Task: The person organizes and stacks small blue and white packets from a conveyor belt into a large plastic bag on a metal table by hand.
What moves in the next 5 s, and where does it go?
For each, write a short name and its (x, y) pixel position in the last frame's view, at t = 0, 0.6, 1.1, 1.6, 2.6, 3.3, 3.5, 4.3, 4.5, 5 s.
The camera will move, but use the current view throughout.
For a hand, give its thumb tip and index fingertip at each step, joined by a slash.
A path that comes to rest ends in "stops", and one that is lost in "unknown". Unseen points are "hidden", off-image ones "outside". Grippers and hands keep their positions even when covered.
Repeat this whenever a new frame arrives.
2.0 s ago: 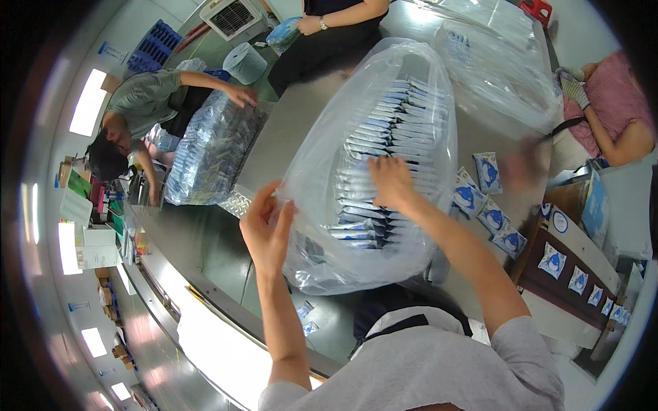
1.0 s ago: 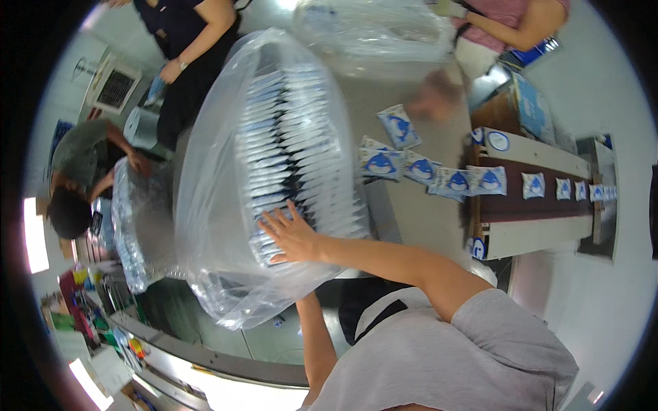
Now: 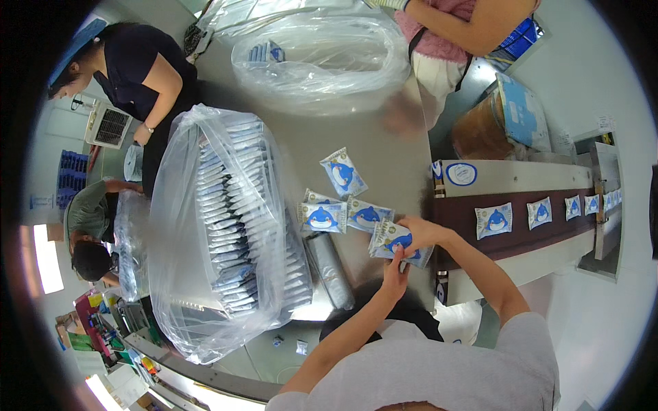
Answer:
bunch of blue and white packets: (398, 242) (366, 200) (206, 258) (210, 249) hidden hidden hidden hidden hidden hidden
bunch of blue and white packets: hidden hidden hidden (428, 264) (398, 236) (314, 218) (315, 220) (209, 231) (197, 238) hidden
bunch of blue and white packets: hidden hidden hidden hidden hidden hidden hidden (296, 327) (296, 327) (511, 220)
left hand: (396, 241)/(395, 239) (231, 283)/(199, 257) (146, 269)/(139, 261) (294, 330)/(289, 318) (399, 244)/(398, 240) (339, 242)/(332, 234) (260, 301)/(244, 272) (153, 312)/(134, 291) (282, 335)/(283, 321) (365, 300)/(366, 289)
right hand: (406, 253)/(395, 217) (383, 213)/(385, 173) (233, 261)/(207, 231) (238, 280)/(230, 255) (403, 241)/(398, 220) (336, 228)/(322, 197) (327, 230)/(325, 199) (213, 253)/(201, 217) (224, 248)/(219, 224) (487, 212)/(483, 199)

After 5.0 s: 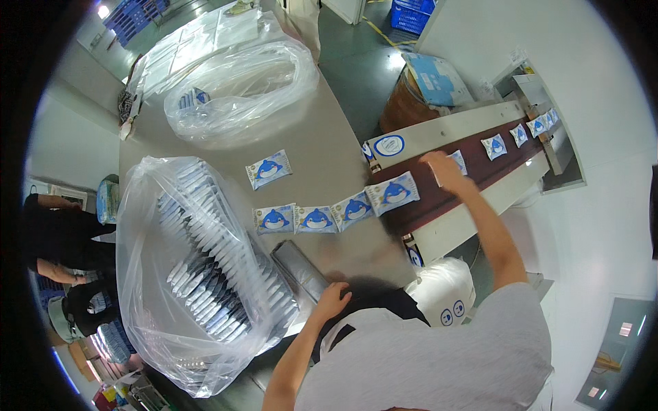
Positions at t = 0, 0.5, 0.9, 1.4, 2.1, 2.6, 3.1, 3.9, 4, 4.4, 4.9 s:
large clear plastic bag of packets: (203, 272) (203, 272) (203, 272) (203, 272) (185, 268) (190, 268) (190, 268) (190, 268) (190, 268) (190, 268) (196, 269)
bunch of blue and white packets: (450, 166) (349, 204) (308, 216) (263, 224) (164, 252) (164, 252) hidden hidden hidden hidden hidden
bunch of blue and white packets: hidden hidden hidden hidden (341, 217) (341, 217) (444, 168) (318, 217) (310, 219) (289, 193) (268, 191)
left hand: (351, 293)/(348, 284) (362, 242)/(360, 238) (332, 245)/(325, 238) (209, 320)/(194, 295) (112, 255)/(106, 239) (320, 312)/(322, 299) (348, 284)/(344, 273) (347, 243)/(342, 237) (343, 244)/(338, 237) (278, 320)/(275, 303) (123, 222)/(112, 200)
right hand: (430, 173)/(422, 163) (364, 218)/(355, 200) (329, 236)/(318, 210) (283, 227)/(274, 200) (180, 269)/(164, 240) (248, 263)/(243, 253) (446, 172)/(437, 162) (340, 234)/(322, 214) (333, 234)/(314, 214) (309, 197)/(302, 187) (295, 192)/(280, 167)

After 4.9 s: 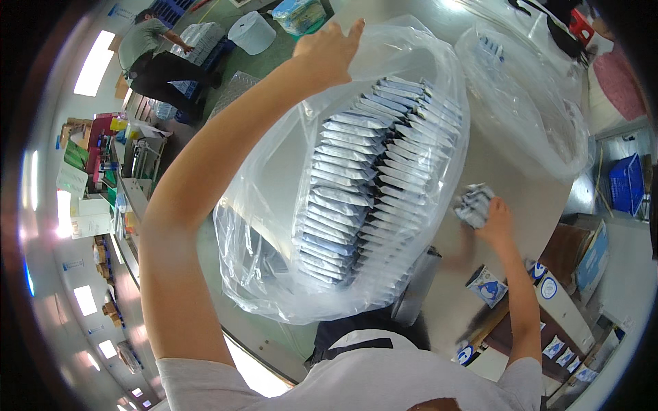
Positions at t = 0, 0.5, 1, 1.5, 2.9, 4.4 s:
large clear plastic bag of packets: (344, 175) (356, 169) (349, 174) (351, 194) (331, 190) (366, 215)
bunch of blue and white packets: (474, 206) (379, 81) (376, 96) (376, 96) hidden hidden
bunch of blue and white packets: hidden hidden hidden hidden (459, 270) (375, 282)
left hand: (342, 58)/(355, 23) (345, 21)/(346, 20) (269, 266)/(239, 240) (251, 339)/(237, 310) (446, 268)/(445, 259) (374, 343)/(376, 341)
right hand: (479, 225)/(494, 197) (392, 106)/(393, 69) (361, 280)/(362, 253) (375, 339)/(386, 310) (458, 286)/(466, 260) (372, 295)/(362, 262)

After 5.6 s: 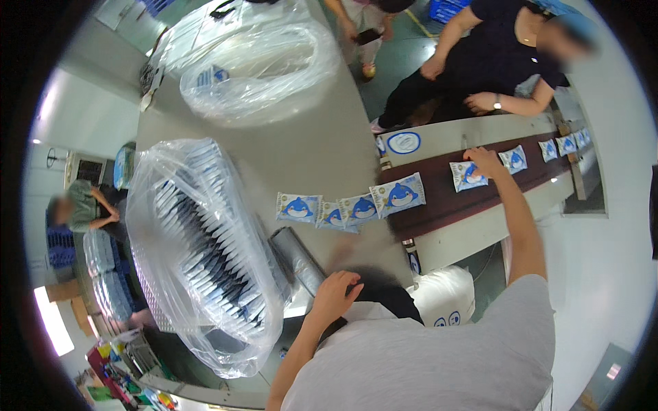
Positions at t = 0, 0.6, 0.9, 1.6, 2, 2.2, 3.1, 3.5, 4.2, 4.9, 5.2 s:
gray wrapped bar: (298, 261) (298, 261) (298, 261) (298, 261) (298, 261) (298, 261) (298, 261) (298, 261) (298, 261) (315, 237) (324, 228)
bunch of blue and white packets: (469, 175) (350, 219) (326, 227) (293, 194) (255, 199) (222, 259) hidden hidden hidden hidden hidden
bunch of blue and white packets: hidden hidden hidden hidden hidden hidden (466, 177) (420, 188) (321, 220) (367, 167) (423, 186)
left hand: (360, 287)/(357, 277) (327, 227)/(336, 229) (312, 238)/(314, 237) (323, 232)/(308, 224) (280, 290)/(246, 281) (295, 294)/(288, 288) (357, 312)/(358, 305) (361, 273)/(359, 269) (345, 239)/(342, 234) (332, 247)/(317, 229) (350, 234)/(336, 214)
right hand: (474, 176)/(467, 161) (362, 228)/(356, 208) (345, 236)/(327, 215) (307, 210)/(297, 168) (263, 197)/(261, 194) (239, 274)/(217, 247) (343, 234)/(346, 227) (415, 197)/(409, 176) (339, 227)/(329, 205) (390, 189)/(387, 141) (437, 197)/(421, 158)

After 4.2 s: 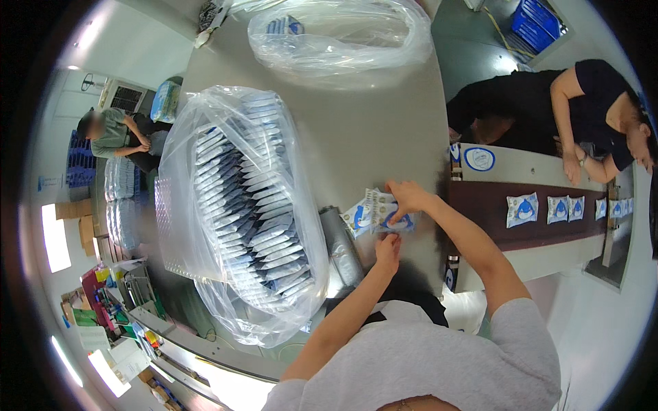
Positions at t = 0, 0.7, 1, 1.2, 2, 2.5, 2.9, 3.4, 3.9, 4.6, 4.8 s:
gray wrapped bar: (341, 248) (366, 223) (382, 220) stops
bunch of blue and white packets: (382, 212) (457, 181) (491, 212) (472, 199) (419, 278) (393, 264) (392, 272) (337, 315) hidden hidden hidden
bunch of blue and white packets: hidden hidden hidden hidden (424, 211) (437, 255) (420, 275) (408, 259) (307, 215) (278, 218) (267, 195)
left hand: (393, 234)/(391, 227) (377, 237)/(370, 216) (403, 232)/(397, 209) (411, 245)/(410, 230) (399, 265)/(399, 249) (379, 259)/(371, 252) (383, 261)/(380, 254) (342, 285)/(339, 272) (267, 324)/(243, 301) (250, 329)/(251, 322) (353, 306)/(362, 300)
right hand: (392, 221)/(389, 195) (464, 207)/(475, 157) (496, 225)/(493, 181) (477, 217)/(474, 176) (439, 222)/(436, 197) (438, 250)/(446, 239) (421, 275)/(439, 272) (403, 259)/(420, 249) (302, 236)/(307, 196) (263, 232)/(257, 200) (311, 230)/(307, 201)

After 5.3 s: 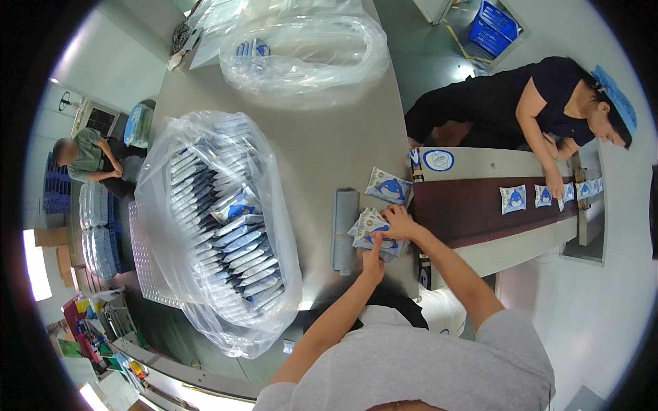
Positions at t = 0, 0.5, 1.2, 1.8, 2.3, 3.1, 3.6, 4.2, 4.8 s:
bunch of blue and white packets: (376, 233) (371, 225) (227, 184) (243, 193) hidden hidden hidden hidden hidden
bunch of blue and white packets: hidden hidden hidden hidden (445, 202) (378, 184) (316, 167) (217, 173) (209, 169)
left hand: (377, 234)/(377, 230) (361, 280)/(346, 243) (260, 227)/(251, 213) (239, 190)/(228, 176) (233, 202)/(219, 188) (371, 183)/(375, 183) (277, 186)/(251, 149) (166, 288)/(164, 283) (241, 290)/(242, 276)
right hand: (375, 240)/(384, 214) (378, 247)/(370, 222) (247, 194)/(227, 159) (251, 239)/(241, 218) (454, 201)/(451, 184) (376, 191)/(392, 172) (325, 191)/(320, 174) (219, 195)/(210, 157) (242, 233)/(241, 213)

